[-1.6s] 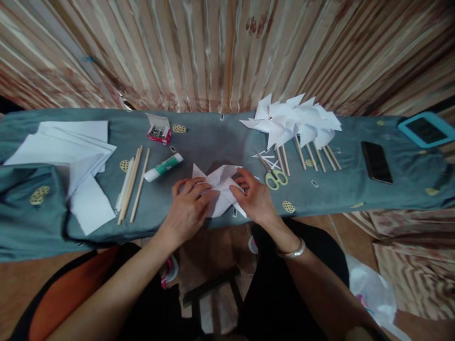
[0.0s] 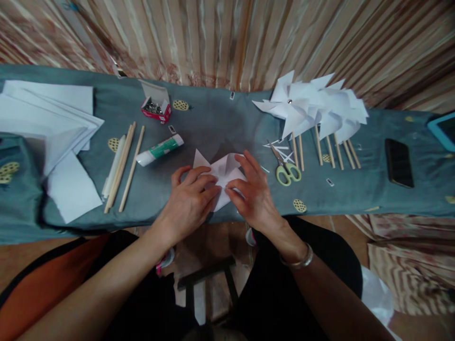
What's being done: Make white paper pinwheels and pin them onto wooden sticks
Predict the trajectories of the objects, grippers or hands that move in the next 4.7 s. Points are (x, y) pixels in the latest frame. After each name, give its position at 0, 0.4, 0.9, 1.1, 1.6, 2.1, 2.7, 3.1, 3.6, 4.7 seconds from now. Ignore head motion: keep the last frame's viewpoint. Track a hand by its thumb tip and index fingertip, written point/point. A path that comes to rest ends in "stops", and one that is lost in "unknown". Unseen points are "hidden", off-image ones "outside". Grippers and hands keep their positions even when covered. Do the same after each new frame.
right hand: (229, 188)/(227, 193) (229, 188)/(220, 188) (228, 189)/(218, 185) (228, 189)/(217, 186) (228, 189)/(216, 183) (230, 192)/(213, 184) (229, 193)/(212, 180) (227, 189)/(214, 180) (231, 189)/(217, 181) (238, 186)/(223, 181)

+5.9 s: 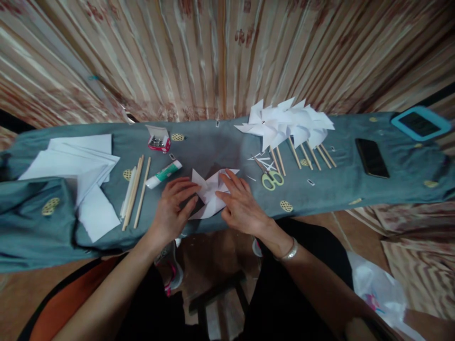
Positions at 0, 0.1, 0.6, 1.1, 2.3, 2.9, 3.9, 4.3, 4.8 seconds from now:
white paper pinwheel: (210, 192) (212, 192) (212, 190) (213, 192) (214, 188) (212, 190) (216, 182) (220, 177) (222, 178)
left hand: (197, 197)/(203, 190) (191, 197)/(195, 188) (192, 194)/(190, 187) (214, 194)/(212, 191) (224, 199)/(218, 190) (221, 193)/(216, 186) (218, 183)/(213, 178) (222, 181)/(219, 176) (224, 181)/(221, 177)
right hand: (227, 207)/(214, 196) (226, 206)/(214, 196) (228, 199)/(214, 194) (227, 204)/(213, 194) (216, 221)/(218, 189) (220, 223)/(215, 191) (233, 179)/(234, 159) (223, 180)/(232, 161) (224, 181)/(234, 164)

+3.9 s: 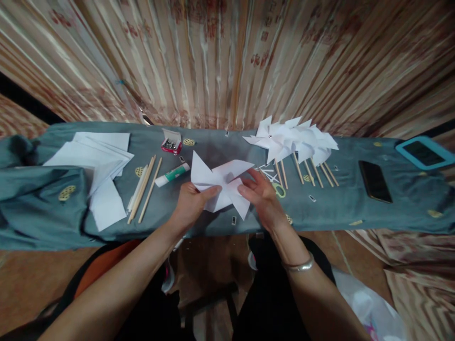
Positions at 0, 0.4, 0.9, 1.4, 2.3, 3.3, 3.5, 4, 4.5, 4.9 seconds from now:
white paper pinwheel: (222, 187) (226, 182) (227, 184) (227, 185) (221, 178) (223, 176) (223, 176) (223, 177) (222, 177) (218, 174)
left hand: (224, 188)/(219, 182) (228, 186)/(225, 181) (229, 187)/(227, 182) (228, 189)/(225, 185) (224, 181)/(220, 175) (226, 176)/(222, 174) (226, 176)/(222, 174) (228, 180)/(224, 174) (226, 180)/(223, 174) (221, 178)/(217, 172)
right hand: (239, 185)/(240, 167) (229, 185)/(238, 169) (229, 186)/(240, 172) (230, 188)/(240, 172) (242, 180)/(251, 163) (232, 189)/(234, 195) (232, 189)/(234, 196) (232, 188)/(235, 194) stops

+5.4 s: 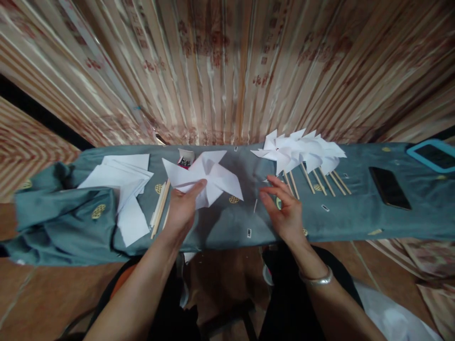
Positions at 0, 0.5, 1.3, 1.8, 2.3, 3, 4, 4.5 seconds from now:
white paper pinwheel: (205, 178) (111, 168) (107, 170) (135, 170) (191, 174) (214, 175) (241, 191) (240, 193)
metal thumbtack: hidden hidden hidden (214, 186) (234, 199) hidden (251, 200) (250, 199)
left hand: (209, 180)/(202, 176) (116, 170)/(107, 164) (114, 172)/(106, 162) (140, 172)/(133, 165) (195, 176)/(190, 173) (217, 177)/(214, 176) (248, 196)/(245, 191) (248, 197)/(245, 195)
right hand: (262, 195)/(259, 192) (211, 182)/(206, 181) (188, 170)/(190, 172) (212, 186)/(214, 190) (238, 201)/(235, 203) (242, 212)/(237, 214) (255, 200)/(252, 203) (253, 201)/(253, 202)

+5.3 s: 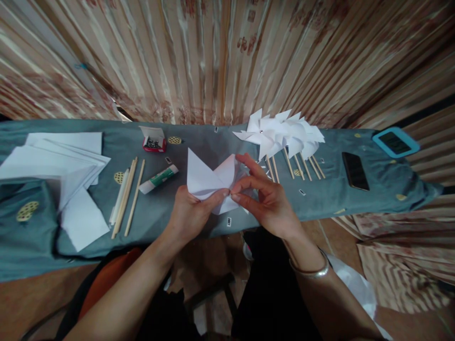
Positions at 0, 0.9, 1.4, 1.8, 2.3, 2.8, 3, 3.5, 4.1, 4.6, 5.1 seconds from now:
white paper pinwheel: (218, 185) (219, 188) (218, 189) (216, 190) (214, 191) (215, 190) (216, 191) (219, 194) (218, 193) (218, 187) (223, 184)
left hand: (226, 191)/(224, 189) (228, 193)/(224, 193) (226, 196)/(222, 193) (227, 201)/(222, 195) (224, 199)/(218, 195) (222, 199)/(215, 193) (222, 200)/(214, 194) (225, 202)/(219, 191) (221, 201)/(218, 194) (220, 195)/(217, 190) (225, 190)/(222, 187)
right hand: (231, 195)/(232, 197) (233, 197)/(233, 198) (232, 196)/(232, 197) (230, 196)/(230, 197) (227, 196)/(228, 197) (225, 195)/(238, 173) (223, 200)/(231, 185) (225, 202)/(227, 199) (222, 201)/(225, 200) (221, 193)/(229, 199) (226, 189)/(233, 195)

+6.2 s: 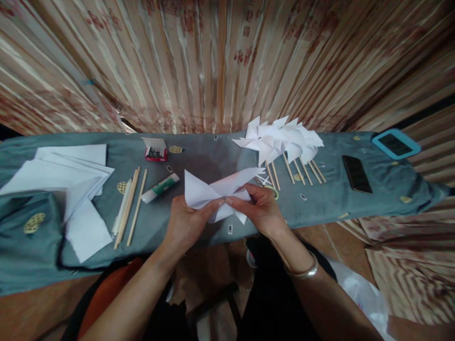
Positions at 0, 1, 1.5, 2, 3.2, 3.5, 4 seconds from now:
white paper pinwheel: (222, 194) (222, 197) (220, 199) (218, 201) (214, 193) (211, 195) (209, 200)
wooden stick: (137, 207) (137, 207) (137, 207) (137, 207) (132, 212) (134, 210) (115, 180)
left hand: (224, 200)/(219, 199) (222, 202)/(219, 200) (222, 206)/(219, 201) (220, 206)/(217, 201) (140, 189)/(143, 187) (141, 188)/(142, 188) (120, 182)/(123, 176)
right hand: (226, 199)/(227, 200) (226, 201)/(226, 197) (222, 206)/(223, 203) (222, 204)/(221, 203) (218, 195)/(219, 193) (216, 197)/(217, 196) (215, 201)/(215, 200)

